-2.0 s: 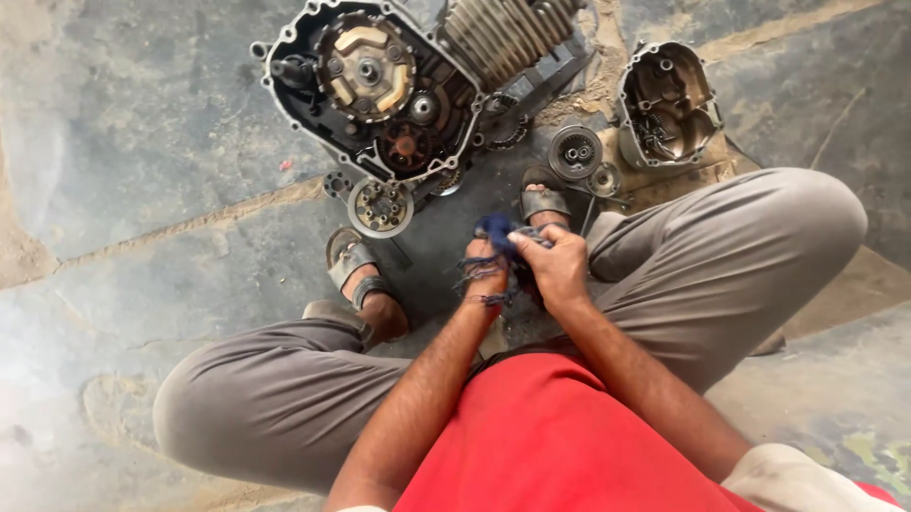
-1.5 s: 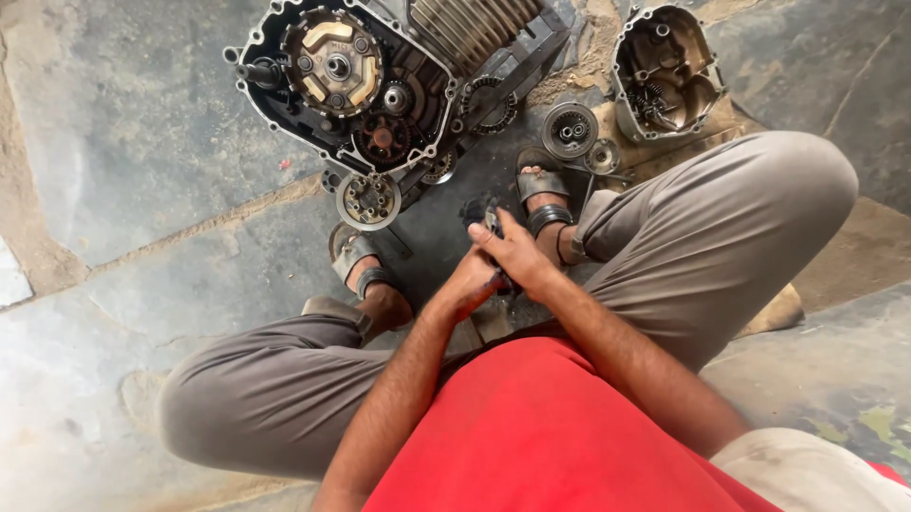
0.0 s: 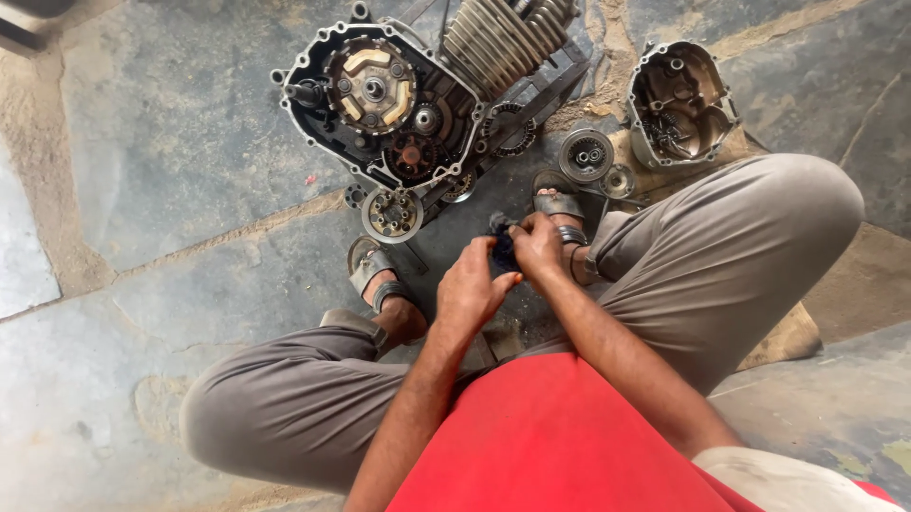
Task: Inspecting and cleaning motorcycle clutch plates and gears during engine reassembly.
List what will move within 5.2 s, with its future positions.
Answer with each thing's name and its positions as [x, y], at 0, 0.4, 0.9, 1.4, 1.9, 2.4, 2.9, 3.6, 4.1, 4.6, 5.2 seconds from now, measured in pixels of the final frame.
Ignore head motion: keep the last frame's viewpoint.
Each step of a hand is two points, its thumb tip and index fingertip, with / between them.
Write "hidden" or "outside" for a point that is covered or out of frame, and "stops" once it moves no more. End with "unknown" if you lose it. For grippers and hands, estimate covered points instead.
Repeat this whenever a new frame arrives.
blue cleaning rag: [503, 245] [493, 230] [477, 217] stops
splined clutch hub: [457, 186] [457, 186] [469, 191] [481, 196] [496, 201] [475, 233] [448, 221] [434, 219] [432, 224] [428, 227] [408, 224]
black clutch friction plate: [507, 129] [507, 129] [507, 129] [507, 129] [507, 129] [507, 129] hidden hidden hidden hidden [531, 144]
left hand: [520, 278]/[492, 247] [520, 303]/[494, 265] [514, 304]/[491, 270] [505, 295]/[486, 237] [463, 210]/[460, 201] [443, 220]/[475, 195] [410, 224]/[450, 185] [380, 233]/[448, 191] [380, 238]/[446, 193] [374, 240]/[439, 194] [352, 239]/[414, 181]
right hand: [512, 227]/[522, 228] [500, 237]/[509, 233] [447, 210]/[445, 168] [448, 185]/[437, 173] [489, 214]/[506, 181] [484, 260]/[479, 207] [529, 142]/[546, 139] [527, 126]/[536, 118] [534, 119]/[540, 113] [542, 112]/[541, 114] [552, 138]/[558, 139]

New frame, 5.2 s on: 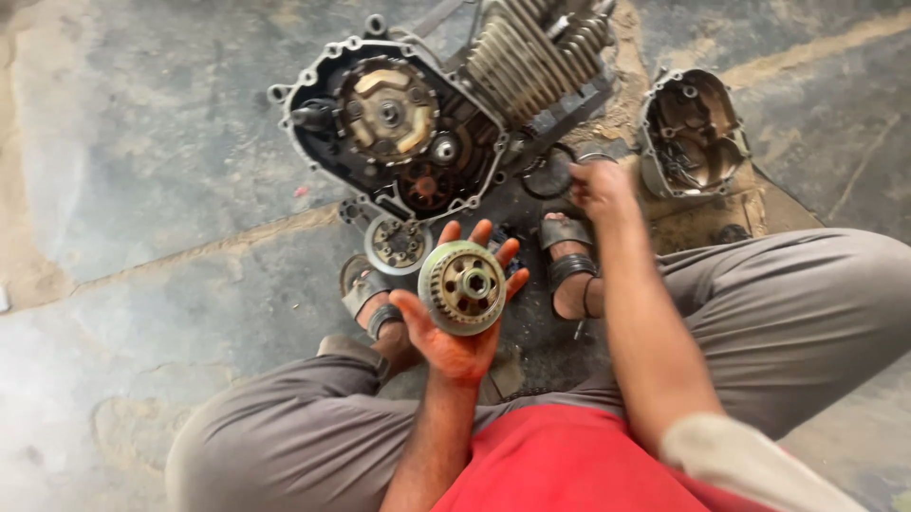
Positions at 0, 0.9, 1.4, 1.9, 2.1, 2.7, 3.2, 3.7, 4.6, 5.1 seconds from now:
splined clutch hub: [465, 287] [437, 316] [438, 315] [418, 306] [419, 302] [439, 290] [437, 285] [432, 294] [416, 320] [427, 319]
black clutch friction plate: [548, 171] [418, 351] [435, 344] [419, 318] [420, 312] [439, 281] [437, 274] [430, 295] hidden hidden
steel clutch plate: hidden hidden hidden hidden hidden [601, 163] [601, 175] [633, 153] [402, 331] [420, 329]
left hand: [389, 296]/[454, 225] [326, 337]/[414, 240] [327, 348]/[421, 232] [307, 343]/[395, 229] [331, 326]/[400, 226] [347, 309]/[418, 212] [347, 303]/[417, 210] [334, 319]/[412, 214] [308, 347]/[390, 241] [314, 342]/[397, 241]
right hand: [569, 166]/[576, 168] [460, 356]/[465, 366] [484, 361]/[475, 360] [661, 226]/[652, 220] [721, 162]/[730, 160] [577, 201]/[606, 142] [576, 200]/[602, 148] [596, 158]/[633, 132] [433, 382]/[349, 291] [447, 373]/[362, 286]

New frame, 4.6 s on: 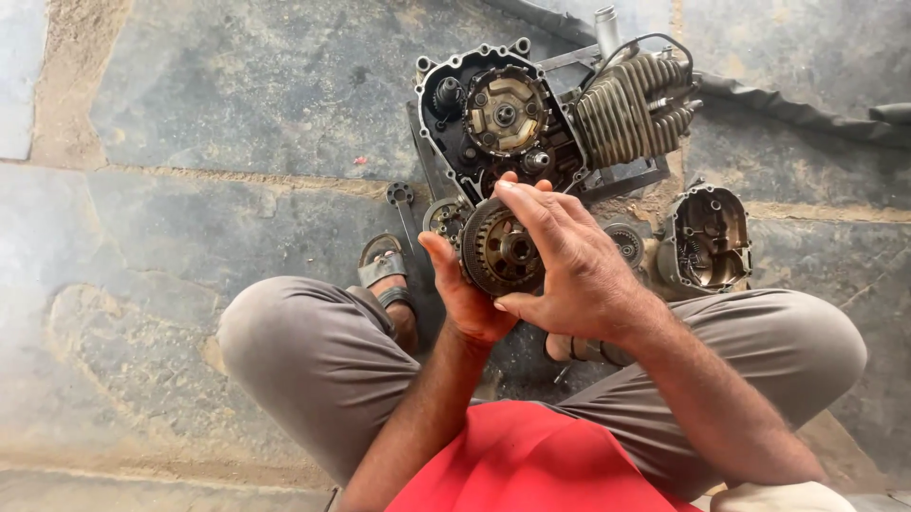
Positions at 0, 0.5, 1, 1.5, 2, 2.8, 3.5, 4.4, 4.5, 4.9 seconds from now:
splined clutch hub: [510, 249] [518, 252] [522, 255] [517, 248] [530, 236] [529, 225] [522, 232] [508, 238] stops
steel clutch plate: [504, 247] [518, 251] [521, 254] [516, 250] [527, 235] [526, 223] [520, 231] [503, 237] stops
left hand: [416, 234]/[510, 181] [423, 232]/[515, 183] [432, 231]/[525, 188] [419, 234]/[517, 176] [479, 222]/[527, 177] [463, 207]/[523, 167] [458, 216]/[516, 173] [414, 227]/[504, 177] stops
right hand: [506, 303]/[504, 183] [521, 299]/[515, 183] [532, 308]/[511, 191] [588, 278]/[623, 131] [824, 170]/[820, 177] [588, 206]/[593, 214] [586, 212]/[598, 216] [586, 210]/[588, 210] [587, 207]/[590, 207] [617, 221]/[618, 225]

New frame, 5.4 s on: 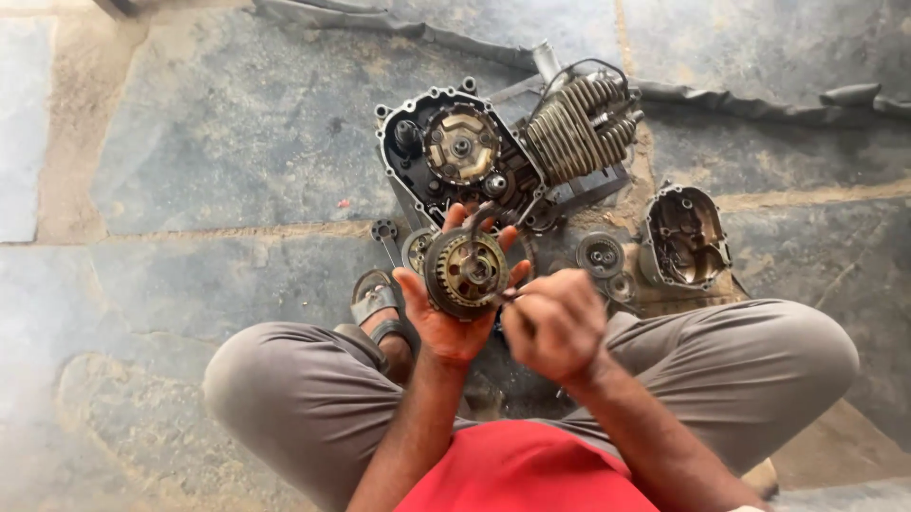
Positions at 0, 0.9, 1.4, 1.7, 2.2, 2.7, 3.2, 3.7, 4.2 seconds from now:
splined clutch hub: [468, 270] [466, 276] [493, 289] [496, 289] [497, 290] [496, 290] [497, 288] [466, 270] [471, 267]
black clutch friction plate: [487, 253] [462, 278] [487, 290] [490, 290] [491, 291] [491, 291] [494, 288] [464, 270] [469, 265]
left hand: [391, 274]/[459, 209] [371, 274]/[454, 215] [408, 270]/[496, 228] [412, 272]/[499, 232] [414, 272]/[496, 231] [415, 273]/[498, 233] [426, 268]/[502, 233] [379, 268]/[468, 209] [383, 263]/[467, 206]
right hand: [512, 290]/[524, 299] [484, 337]/[497, 247] [502, 348]/[476, 254] [500, 349]/[474, 254] [498, 343]/[478, 248] [496, 343]/[483, 247] [494, 340]/[485, 242] [752, 215]/[735, 219] [596, 261]/[609, 258]

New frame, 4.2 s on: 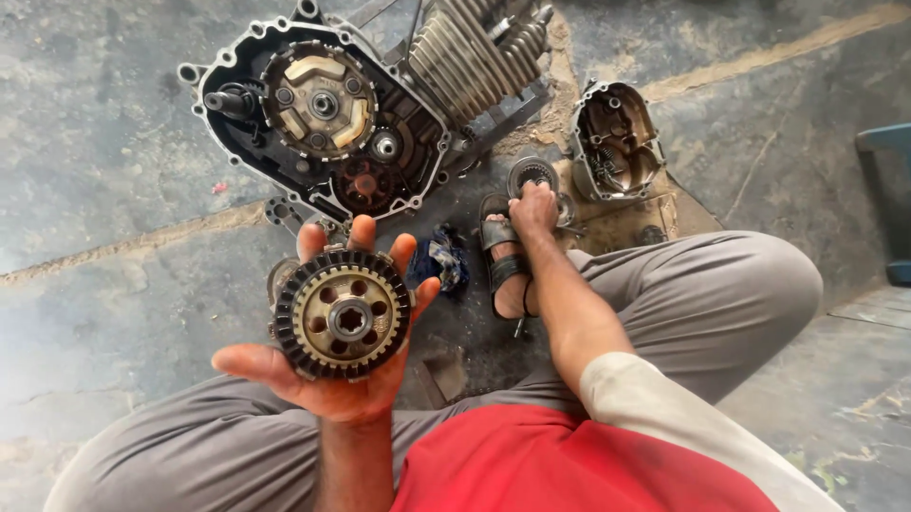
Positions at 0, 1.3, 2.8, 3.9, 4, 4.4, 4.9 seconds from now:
steel clutch plate: hidden [503, 122] [350, 326] stops
right hand: [511, 199]/[524, 192] [569, 105]/[565, 94] [381, 389]/[325, 283] [370, 388]/[330, 265] [374, 388]/[335, 264] [377, 390]/[334, 274] [381, 384]/[340, 264]

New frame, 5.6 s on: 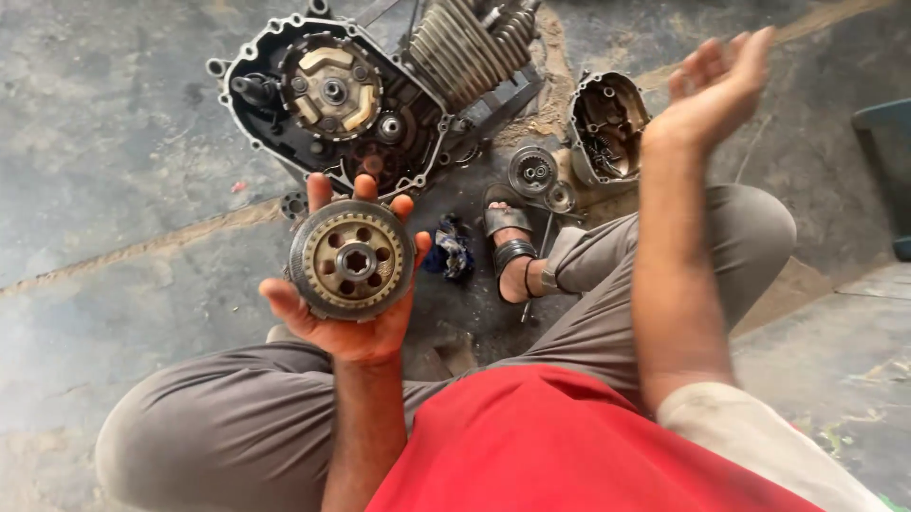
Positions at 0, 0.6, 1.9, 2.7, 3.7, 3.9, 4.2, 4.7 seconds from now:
splined clutch hub: [353, 260] [347, 253] [367, 256] [363, 276] [348, 249] [353, 249] [351, 243] [353, 227]
black clutch friction plate: hidden hidden [537, 112] [358, 278] [348, 249] [352, 247] [350, 242] [353, 224]
left hand: [262, 289]/[329, 194] [258, 281]/[319, 190] [255, 291]/[328, 176] [246, 314]/[324, 192] [270, 273]/[323, 186] [273, 272]/[323, 188] [272, 263]/[324, 185] [271, 247]/[327, 168]
right hand: [767, 39]/[740, 37] [482, 153]/[489, 163] [584, 131]/[607, 138] [423, 308]/[411, 311] [703, 82]/[688, 94] [586, 117]/[591, 124] [547, 170]/[562, 175] [446, 230]/[450, 200]

